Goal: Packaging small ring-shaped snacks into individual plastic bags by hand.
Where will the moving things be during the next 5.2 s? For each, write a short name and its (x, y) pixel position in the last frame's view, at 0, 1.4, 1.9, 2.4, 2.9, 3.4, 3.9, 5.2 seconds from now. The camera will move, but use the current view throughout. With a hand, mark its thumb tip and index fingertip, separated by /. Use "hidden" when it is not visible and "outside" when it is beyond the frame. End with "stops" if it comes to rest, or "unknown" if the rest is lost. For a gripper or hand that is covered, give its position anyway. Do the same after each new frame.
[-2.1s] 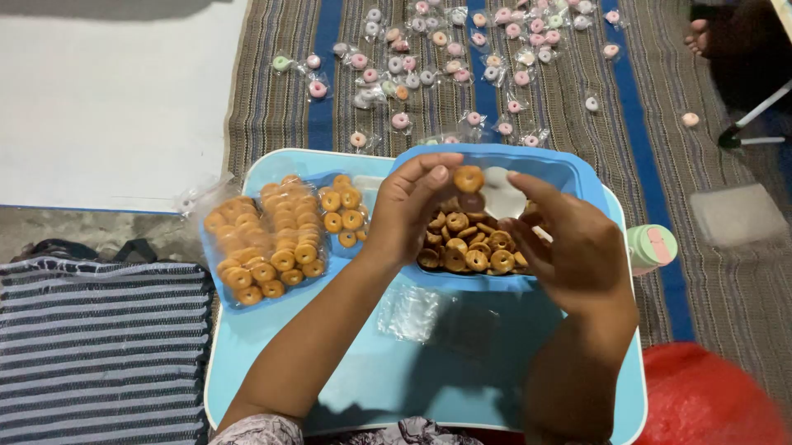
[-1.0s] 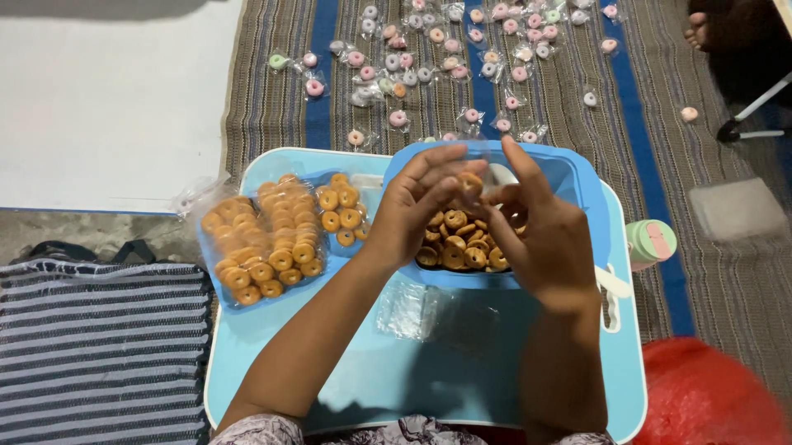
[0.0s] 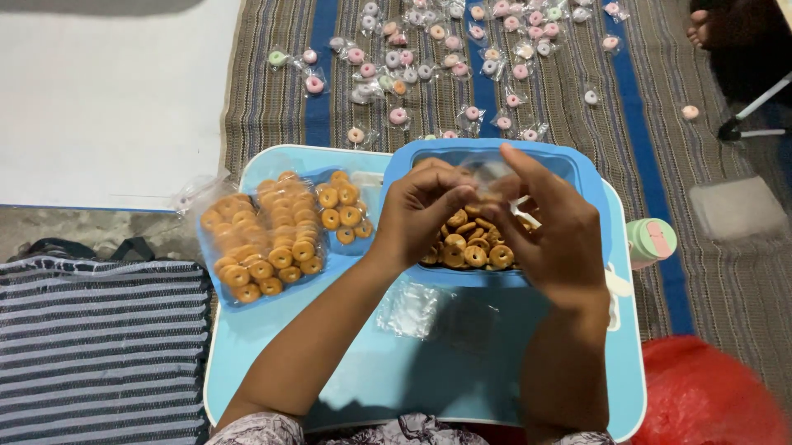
small clear plastic snack bag: (483, 183) (474, 164) (512, 197) (507, 204) (506, 195) (498, 197) (491, 189) (464, 152)
golden ring-shaped snack: hidden hidden (523, 208) (530, 186) (504, 206) (500, 204) (499, 197) (469, 168)
left hand: (470, 191)/(471, 189) (455, 172)/(459, 168) (487, 202)/(484, 201) (495, 211)/(491, 204) (488, 204)/(489, 192) (494, 230)/(494, 174) (484, 207)/(483, 192) (455, 174)/(451, 153)
right hand: (487, 205)/(506, 152) (458, 259)/(467, 239) (533, 210)/(546, 200) (533, 190)/(548, 184) (525, 205)/(530, 189) (543, 191)/(526, 186) (508, 209)/(521, 184) (496, 232)/(491, 224)

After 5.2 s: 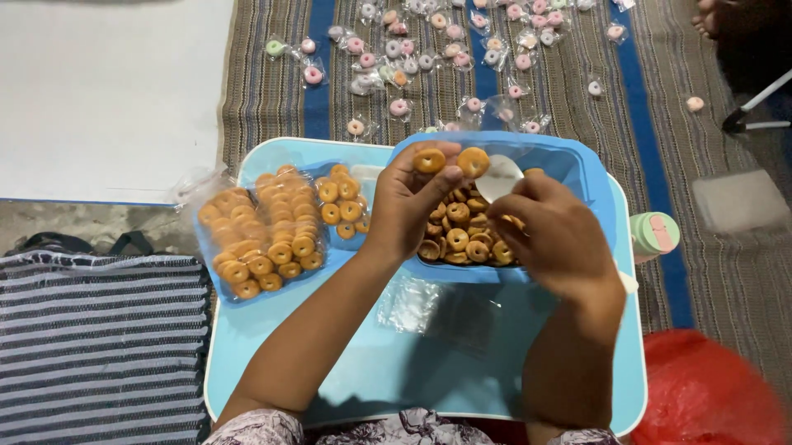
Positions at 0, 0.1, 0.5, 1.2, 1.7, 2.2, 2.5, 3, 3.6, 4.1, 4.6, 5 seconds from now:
small clear plastic snack bag: (468, 146) (469, 152) (497, 182) (491, 188) (462, 146) stops
golden ring-shaped snack: (473, 162) (478, 166) (497, 193) (486, 178) (478, 167) stops
golden ring-shaped snack: hidden (519, 213) (527, 171) (492, 188) (452, 150) stops
left hand: (458, 169)/(454, 146) (467, 176)/(463, 157) (485, 198)/(483, 180) (491, 209)/(493, 193) (463, 178)/(462, 158) (470, 178)/(460, 163) (474, 180)/(462, 163) (473, 178)/(462, 161) (472, 180)/(463, 159) (473, 179)/(461, 162) (465, 178)/(462, 156) (465, 179)/(464, 156)
right hand: (499, 227)/(494, 219) (529, 215)/(534, 201) (544, 174)/(549, 171) (515, 188)/(514, 178) (523, 219)/(531, 221) (523, 230)/(509, 223) (528, 228)/(509, 222) (528, 221)/(514, 209) (514, 205)/(511, 206) (515, 219)/(519, 221) (545, 212)/(537, 205) (604, 220)/(587, 266)

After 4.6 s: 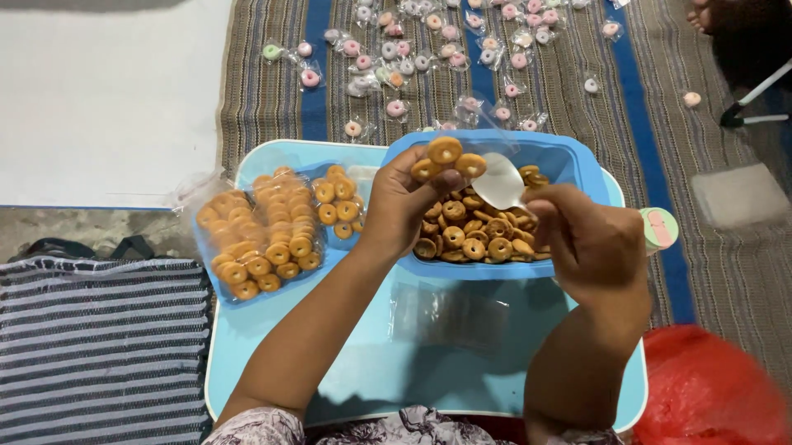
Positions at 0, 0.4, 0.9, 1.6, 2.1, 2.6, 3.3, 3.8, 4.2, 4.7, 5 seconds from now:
small clear plastic snack bag: (455, 146) (455, 146) (455, 147) (476, 172) (483, 199) (492, 198) (355, 234) (327, 233) (341, 233) stops
golden ring-shaped snack: (470, 166) (470, 166) (470, 167) (486, 185) hidden hidden hidden hidden hidden hidden hidden
golden ring-shaped snack: (444, 150) (445, 150) (444, 151) (464, 173) hidden hidden hidden hidden hidden hidden hidden
left hand: (457, 176)/(455, 154) (457, 176)/(456, 154) (457, 178)/(455, 156) (475, 191)/(469, 169) (489, 211)/(488, 176) (477, 201)/(481, 188) (189, 357)/(288, 278) (403, 394)/(384, 376) (408, 370)/(410, 342) (431, 348)/(426, 325) (411, 331)/(413, 314)
right hand: (537, 208)/(529, 200) (593, 213)/(578, 260) (544, 201)/(527, 163) (486, 206)/(527, 146) (504, 194)/(505, 191) (495, 213)/(512, 157) (360, 239)/(357, 201) (330, 228)/(304, 214) (437, 249)/(445, 247) (475, 339)/(481, 330) (463, 331)/(475, 313)

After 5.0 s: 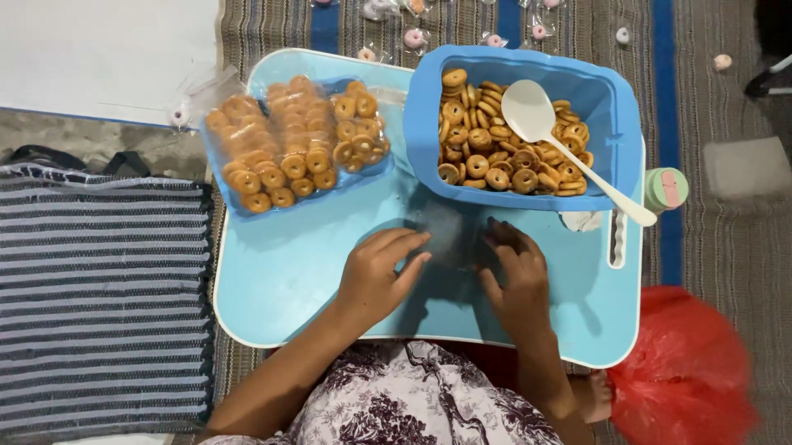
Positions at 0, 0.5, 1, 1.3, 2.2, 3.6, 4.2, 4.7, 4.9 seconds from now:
small clear plastic snack bag: hidden hidden (460, 240) (463, 241) (490, 278) (532, 98) (529, 89) (524, 88) (525, 95)
left hand: (425, 254)/(429, 237) (435, 267)/(436, 246) (449, 319)/(457, 254) (450, 328)/(457, 270) (445, 272)/(491, 263) (514, 101)/(501, 91) (512, 82)/(501, 74) (510, 88)/(500, 81) (515, 99)/(507, 87)
right hand: (475, 260)/(487, 244) (447, 281)/(479, 234) (475, 266)/(474, 277) (474, 260)/(475, 276) (516, 273)/(512, 271) (557, 139)/(557, 101) (540, 175)/(529, 172) (524, 174)/(535, 182) (536, 165)/(547, 153)

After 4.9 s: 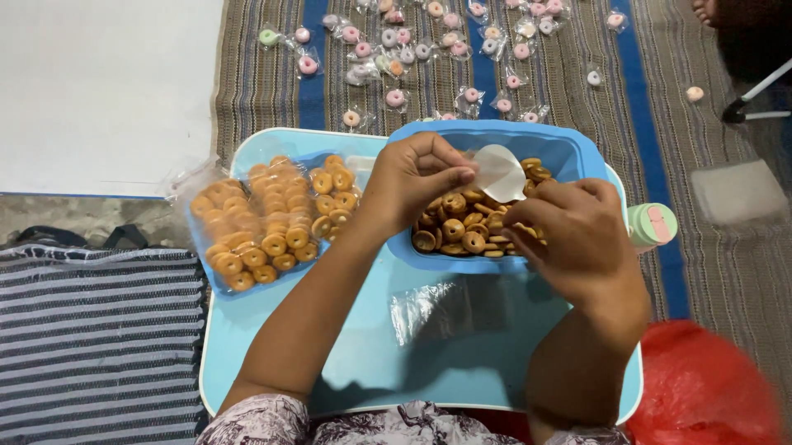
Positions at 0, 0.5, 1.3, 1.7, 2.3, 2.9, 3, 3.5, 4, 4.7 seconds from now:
small clear plastic snack bag: (488, 171) (489, 188) (478, 186) (478, 185) (486, 138) (486, 134) (486, 136) (487, 162) (501, 197) (480, 204)
golden ring-shaped snack: (510, 225) (496, 186) hidden hidden (465, 157) (463, 156) (466, 157) (478, 177) hidden hidden
golden ring-shaped snack: hidden hidden hidden hidden hidden hidden hidden (561, 185) (489, 190) (468, 196)
left hand: (478, 175)/(470, 163) (487, 197)/(477, 188) (478, 177)/(484, 171) (478, 175)/(483, 173) (471, 168)/(463, 126) (470, 168)/(460, 123) (472, 169)/(462, 123) (483, 186)/(478, 142) (479, 219)/(496, 197) (478, 209)/(481, 207)
right hand: (508, 233)/(517, 222) (511, 181)/(515, 191) (503, 233)/(479, 199) (495, 232)/(477, 204) (540, 204)/(553, 161) (476, 238)/(490, 247) (477, 240)/(492, 248) (577, 195)/(584, 185) (510, 196)/(508, 187) (489, 197)/(490, 185)

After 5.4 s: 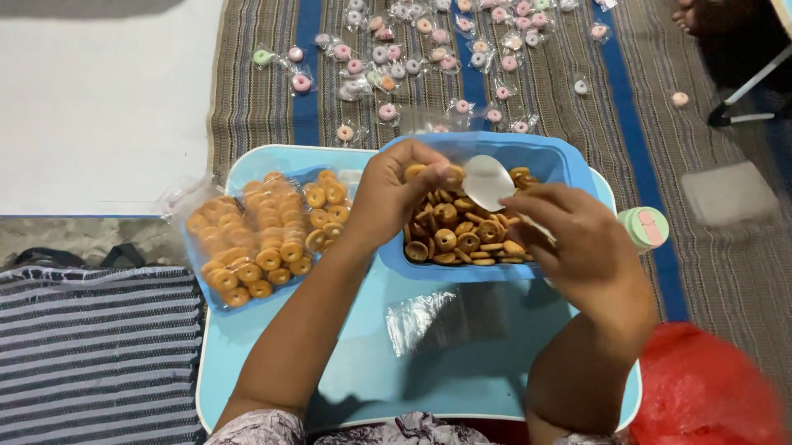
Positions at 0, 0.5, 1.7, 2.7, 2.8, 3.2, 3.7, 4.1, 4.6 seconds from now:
small clear plastic snack bag: (438, 156) (426, 143) (488, 211) (453, 159) (457, 161) (481, 186) (493, 216) (498, 213) (486, 200)
golden ring-shaped snack: (452, 174) (442, 153) hidden hidden hidden hidden hidden hidden hidden
golden ring-shaped snack: hidden hidden (508, 206) (457, 158) (460, 163) (483, 188) hidden hidden hidden
golden ring-shaped snack: hidden hidden hidden hidden hidden (530, 222) (514, 203) (500, 208) (479, 196)
left hand: (448, 168)/(442, 172) (438, 163)/(437, 132) (478, 242)/(494, 218) (473, 187)/(471, 160) (470, 189)/(470, 160) (479, 210)/(486, 187) (485, 227)/(503, 221) (482, 227)/(490, 230) (469, 211)/(490, 198)
right hand: (514, 230)/(507, 200) (499, 237)/(492, 232) (538, 214)/(512, 210) (473, 242)/(484, 241) (471, 246)/(484, 244) (546, 233)/(540, 221) (540, 225)/(521, 211) (526, 225)/(510, 219) (545, 215)/(515, 196)

